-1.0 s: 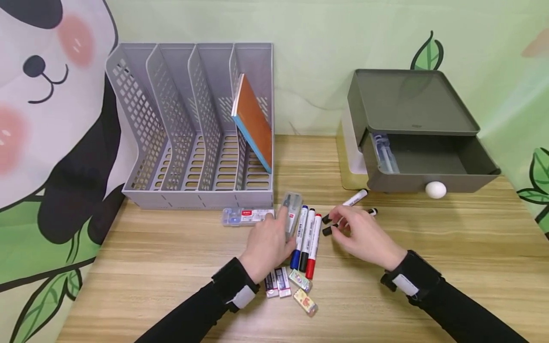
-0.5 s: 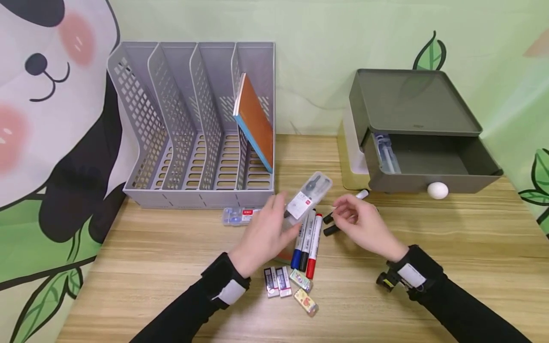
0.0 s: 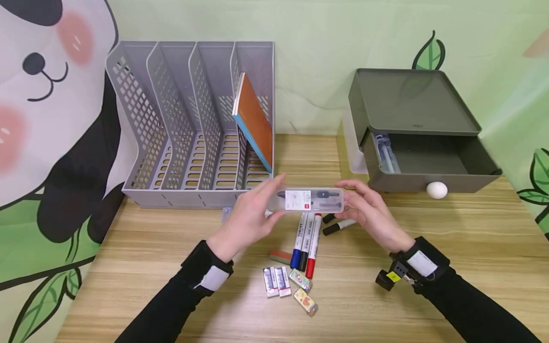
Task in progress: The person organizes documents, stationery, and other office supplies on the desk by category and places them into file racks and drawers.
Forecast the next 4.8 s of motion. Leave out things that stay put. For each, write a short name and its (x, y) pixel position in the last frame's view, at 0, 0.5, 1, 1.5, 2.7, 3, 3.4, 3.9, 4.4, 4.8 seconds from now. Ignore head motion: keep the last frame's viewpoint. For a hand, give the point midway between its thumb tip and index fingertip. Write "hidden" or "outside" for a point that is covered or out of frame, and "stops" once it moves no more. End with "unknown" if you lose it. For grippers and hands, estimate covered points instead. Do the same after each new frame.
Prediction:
clear compass case with white label: (307, 200) (312, 204) (312, 193) (317, 196) (397, 147) (412, 152) (428, 160) (426, 160) (419, 156) (411, 156)
left hand: (282, 193) (286, 186) (289, 175) (299, 174) (347, 176) (359, 178) (365, 178) stops
right hand: (332, 189) (318, 205) (320, 199) (319, 193) (391, 145) (405, 145) (418, 149) (417, 149) (412, 149) (409, 152)

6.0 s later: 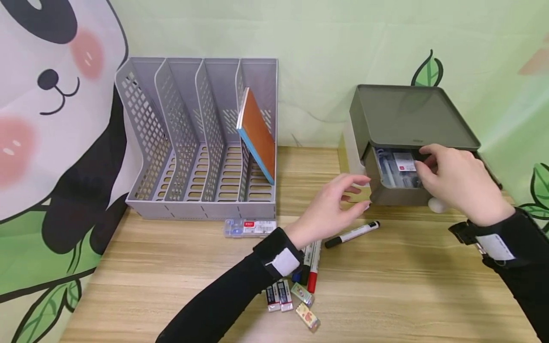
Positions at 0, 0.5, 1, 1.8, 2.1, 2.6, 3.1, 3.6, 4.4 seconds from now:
clear stationery case with red logo: (250, 228) (250, 228) (250, 228) (250, 228) (258, 228) (258, 231) (259, 232) (260, 229) (293, 198)
left hand: (357, 191) (328, 191) (292, 205) (260, 225) (257, 227) (255, 228) (254, 229) (264, 223) (292, 193)
right hand: (402, 161) (368, 178) (329, 203) (309, 217) (305, 220) (305, 220) (304, 220) (307, 217) (301, 214)

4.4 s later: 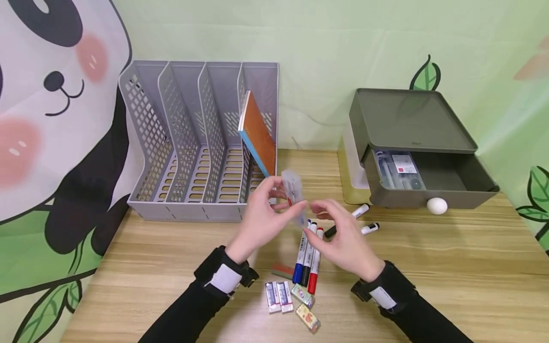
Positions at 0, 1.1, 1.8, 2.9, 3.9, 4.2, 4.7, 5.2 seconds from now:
clear stationery case with red logo: (294, 198) (320, 198) (327, 203) (417, 157) (449, 171) (441, 170) (432, 171) (429, 171)
left hand: (293, 194) (300, 179) (309, 180) (369, 186) (376, 187) stops
right hand: (301, 215) (314, 206) (324, 200) (407, 157) (436, 164) (430, 164) (428, 170) (422, 171)

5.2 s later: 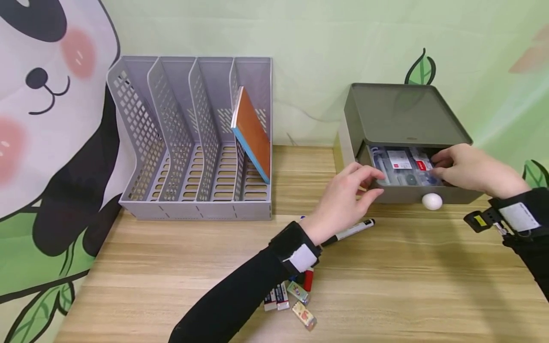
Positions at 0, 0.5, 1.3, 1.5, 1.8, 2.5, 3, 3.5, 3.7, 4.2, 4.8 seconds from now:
dark gray drawer with white knob: (426, 177) (426, 177) (426, 177) (426, 177) (426, 178) (427, 177) (420, 170) (413, 159) stops
left hand: (371, 184) (365, 183) (351, 183) (349, 184) (348, 184) (348, 185) (354, 189) (354, 191) (353, 192) (351, 192) (347, 193)
right hand: (417, 167) (416, 161) (429, 191) (423, 196) (416, 198) (414, 195) (406, 184) (401, 167) (399, 163) (403, 167) (394, 182)

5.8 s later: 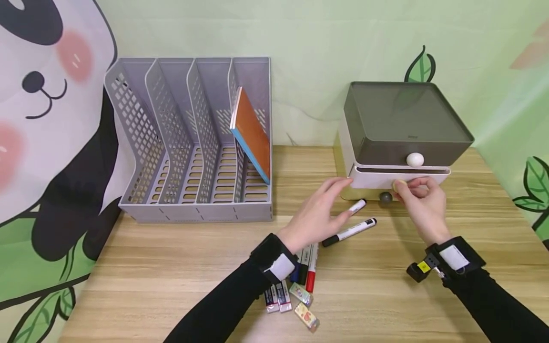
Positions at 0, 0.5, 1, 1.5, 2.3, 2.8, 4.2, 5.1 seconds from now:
white drawer with yellow-green knob: (400, 177) (404, 186) (407, 192) stops
white marker with black cap: (350, 232) (350, 232) (350, 232) (350, 232) (350, 233) (345, 241) (356, 204) (384, 194)
left hand: (342, 194) (338, 203) (333, 218) (328, 231) (323, 236) (314, 236) (340, 220) (352, 205)
right hand: (389, 184) (397, 206) (400, 216) (381, 227) (366, 228) (362, 228) (356, 199) (371, 193)

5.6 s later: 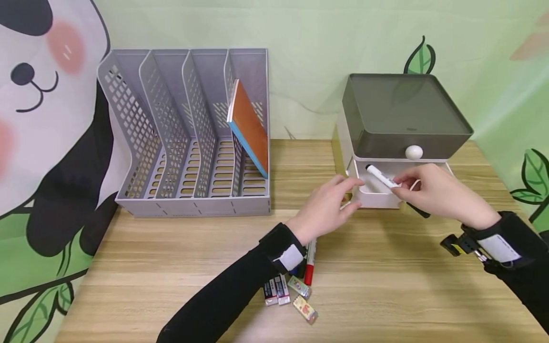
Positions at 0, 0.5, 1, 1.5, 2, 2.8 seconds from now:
white marker with black cap: (396, 189) (383, 180) (373, 179) (361, 182) stops
left hand: (352, 191) (353, 196) (354, 200) (337, 197) (319, 204) (318, 220)
right hand: (381, 187) (372, 181) (364, 177) (359, 185) (361, 186) (353, 223)

